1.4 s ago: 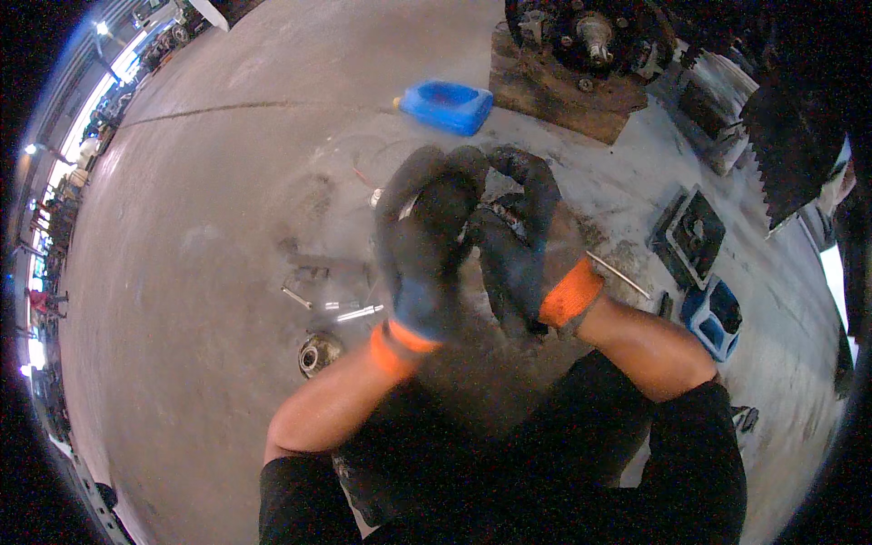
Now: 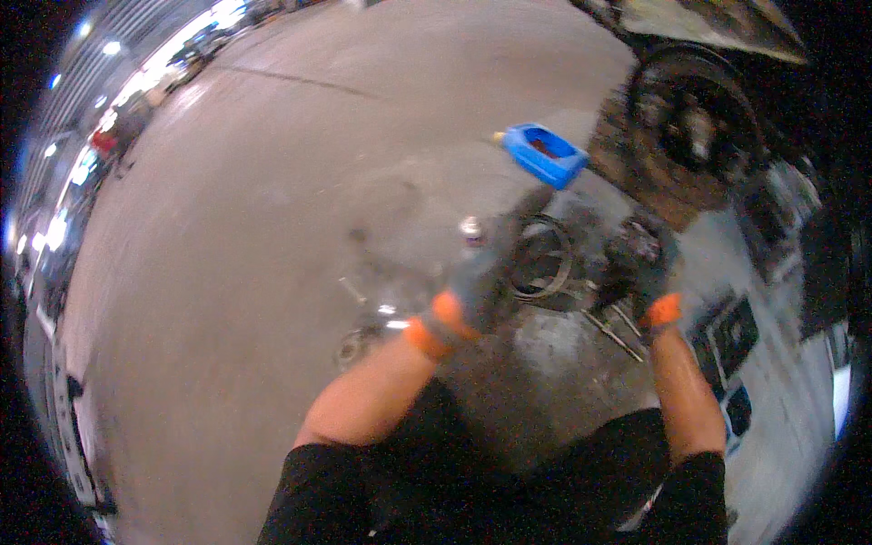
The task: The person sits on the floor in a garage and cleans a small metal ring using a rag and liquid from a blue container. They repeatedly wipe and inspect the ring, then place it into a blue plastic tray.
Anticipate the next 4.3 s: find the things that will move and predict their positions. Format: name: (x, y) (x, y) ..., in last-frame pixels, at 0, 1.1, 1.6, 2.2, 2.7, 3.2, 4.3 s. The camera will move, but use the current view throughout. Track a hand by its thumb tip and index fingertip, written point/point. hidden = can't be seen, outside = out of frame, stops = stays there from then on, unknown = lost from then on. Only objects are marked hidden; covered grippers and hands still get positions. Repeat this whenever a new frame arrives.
metal ring: (538, 258) (479, 252) (498, 287) (506, 280) (488, 275) (478, 274) (609, 287)
dirty rag: (638, 245) (564, 249) (558, 246) (556, 269) (553, 261) (578, 343) (610, 365)
left hand: (517, 218)/(547, 199) (411, 198)/(509, 198) (497, 246)/(531, 260) (483, 227)/(543, 244) (478, 219)/(504, 235) (480, 227)/(490, 244) (603, 259)/(615, 263)
right hand: (618, 245)/(636, 213) (549, 256)/(546, 238) (553, 241)/(547, 232) (552, 242)/(547, 228) (548, 237)/(541, 242) (568, 316)/(562, 304) (613, 346)/(622, 323)

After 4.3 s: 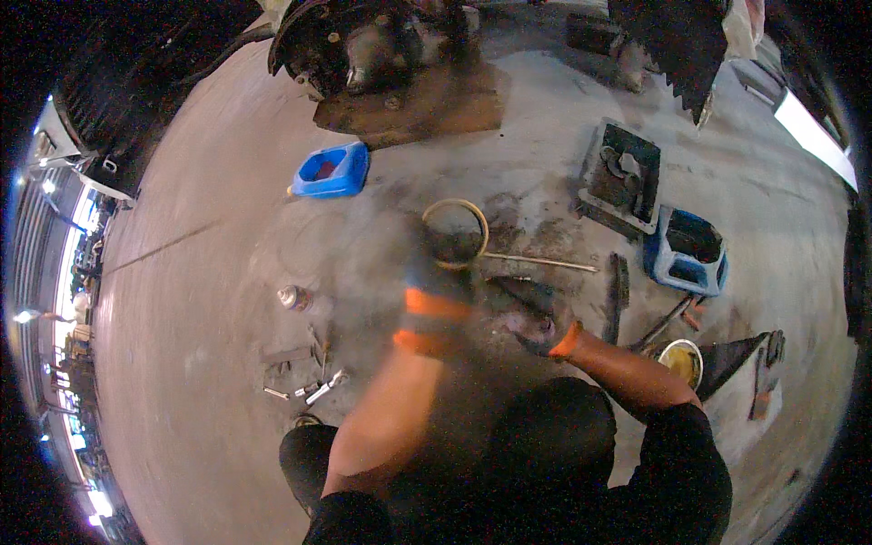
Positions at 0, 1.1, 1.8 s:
metal ring: (454, 233) (496, 252) (440, 250)
dirty rag: (522, 317) (522, 309) (679, 252)
left hand: (415, 211)/(447, 200) (478, 214)/(502, 215) (454, 224)/(454, 239)
right hand: (513, 292)/(503, 259) (522, 284)/(514, 261) (686, 237)/(675, 228)

